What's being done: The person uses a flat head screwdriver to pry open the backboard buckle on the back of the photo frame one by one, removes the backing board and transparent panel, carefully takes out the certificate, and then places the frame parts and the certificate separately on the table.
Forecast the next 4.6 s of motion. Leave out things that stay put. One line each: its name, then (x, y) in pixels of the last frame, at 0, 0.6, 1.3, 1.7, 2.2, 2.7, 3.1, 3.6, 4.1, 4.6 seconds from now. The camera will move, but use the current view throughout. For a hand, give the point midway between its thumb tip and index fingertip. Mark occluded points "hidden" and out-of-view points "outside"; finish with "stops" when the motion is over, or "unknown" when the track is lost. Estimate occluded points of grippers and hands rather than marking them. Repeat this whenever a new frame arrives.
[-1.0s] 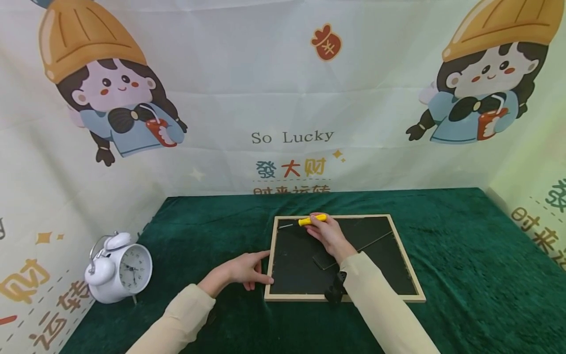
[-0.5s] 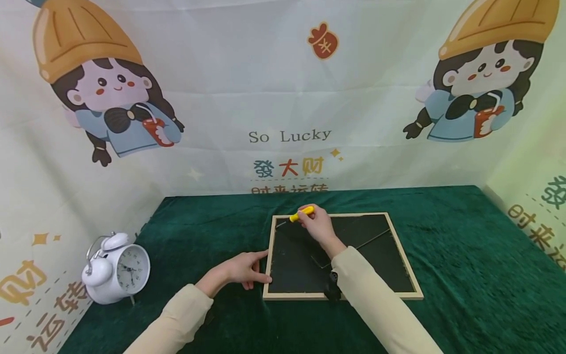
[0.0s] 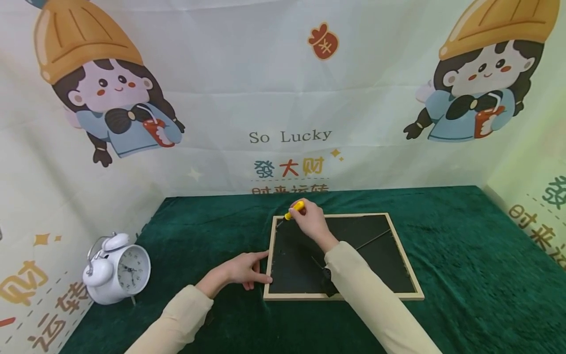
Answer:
yellow-handled screwdriver: (290, 214) (273, 204) (286, 198) (303, 213) (310, 257) (304, 270) (303, 271) (301, 272) (302, 270) (296, 268)
left hand: (266, 258) (266, 258) (267, 258) (264, 254) (267, 239) (269, 235) stops
right hand: (283, 206) (264, 201) (276, 196) (294, 205) (306, 243) (304, 255) (302, 257) (299, 258) (300, 257) (293, 258)

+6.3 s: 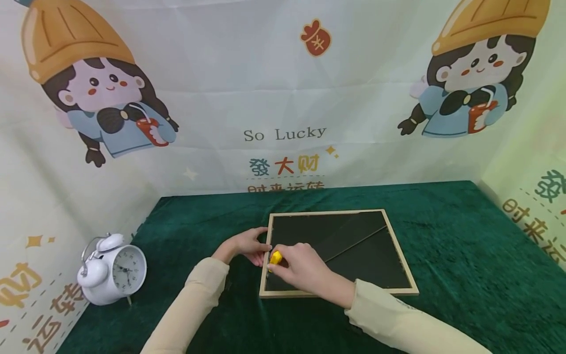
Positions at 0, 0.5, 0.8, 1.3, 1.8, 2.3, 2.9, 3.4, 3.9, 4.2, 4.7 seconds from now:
yellow-handled screwdriver: (275, 261) (272, 252) (291, 258) (288, 266) (279, 257) (267, 255) (253, 256) (267, 254) (269, 258) (270, 258) (302, 215)
right hand: (265, 257) (263, 249) (284, 246) (282, 255) (268, 252) (257, 254) (245, 255) (256, 253) (259, 256) (259, 254) (292, 209)

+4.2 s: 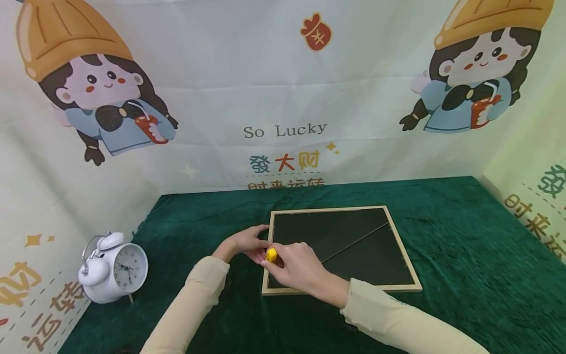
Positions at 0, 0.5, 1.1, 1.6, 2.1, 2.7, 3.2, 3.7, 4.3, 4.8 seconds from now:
yellow-handled screwdriver: (271, 256) (303, 213) (382, 221) (399, 238) (390, 232) (412, 261) (409, 257) (390, 223) (383, 236) (376, 247)
wooden photo frame with black backing: (335, 248) (335, 248) (335, 248) (336, 248) (329, 249) (330, 248) (326, 254) (326, 258) (329, 259) (331, 257)
left hand: (266, 231) (267, 230) (267, 232) (267, 233) (261, 239) (261, 215) (255, 224) (251, 261) (257, 266) (262, 277)
right hand: (260, 252) (293, 207) (374, 212) (390, 226) (382, 221) (402, 250) (400, 244) (382, 214) (374, 224) (369, 234)

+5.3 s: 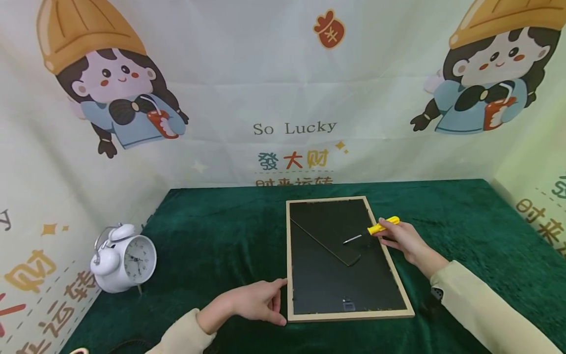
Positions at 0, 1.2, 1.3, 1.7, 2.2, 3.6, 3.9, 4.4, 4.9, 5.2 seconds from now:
yellow-handled screwdriver: (373, 229) (353, 266) (349, 270) (332, 282) (331, 285) (321, 285) (311, 283) (291, 276) (286, 282) (303, 276)
left hand: (281, 290) (285, 229) (285, 229) (285, 231) stops
right hand: (366, 219) (346, 251) (342, 256) (328, 266) (326, 271) (314, 275) (299, 275) (283, 278) (277, 282) (290, 276)

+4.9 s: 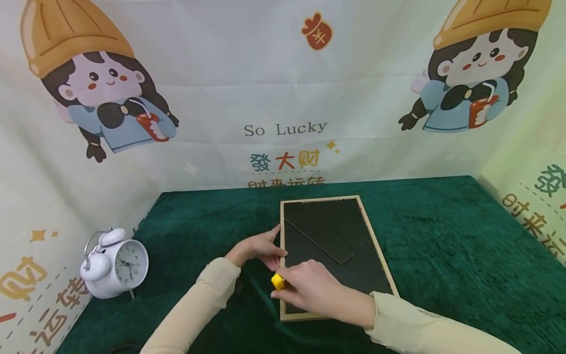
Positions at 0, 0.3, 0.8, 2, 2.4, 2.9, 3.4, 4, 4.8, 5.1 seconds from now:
yellow-handled screwdriver: (279, 282) (295, 275) (308, 263) (379, 237) (373, 231) (399, 258) (404, 277) (403, 272) (404, 236) (399, 229)
left hand: (278, 234) (278, 234) (278, 234) (279, 238) (278, 243) (268, 216) (272, 208) (271, 205) (250, 243) (252, 257)
right hand: (270, 282) (282, 276) (297, 258) (369, 228) (364, 222) (387, 246) (391, 263) (392, 258) (392, 227) (388, 220)

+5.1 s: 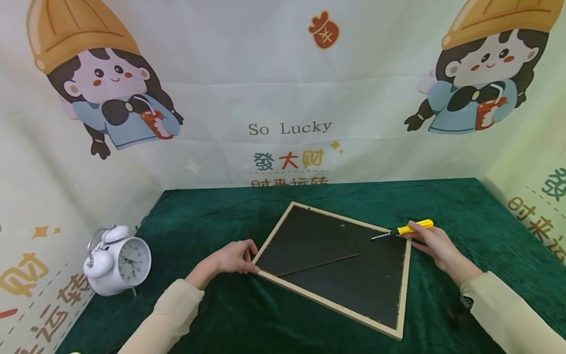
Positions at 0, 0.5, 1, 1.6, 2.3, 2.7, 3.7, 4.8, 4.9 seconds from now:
yellow-handled screwdriver: (403, 230) (395, 221) (391, 222) (390, 229) (390, 233) (379, 228) (305, 253) (299, 252) (298, 251)
wooden photo frame with black backing: (340, 259) (341, 265) (342, 271) (341, 285) (340, 291) stops
left hand: (255, 256) (258, 280) (257, 298) (256, 316) (252, 307) (254, 238) (266, 238) stops
right hand: (392, 221) (384, 212) (379, 213) (380, 219) (379, 222) (367, 217) (300, 243) (294, 242) (292, 241)

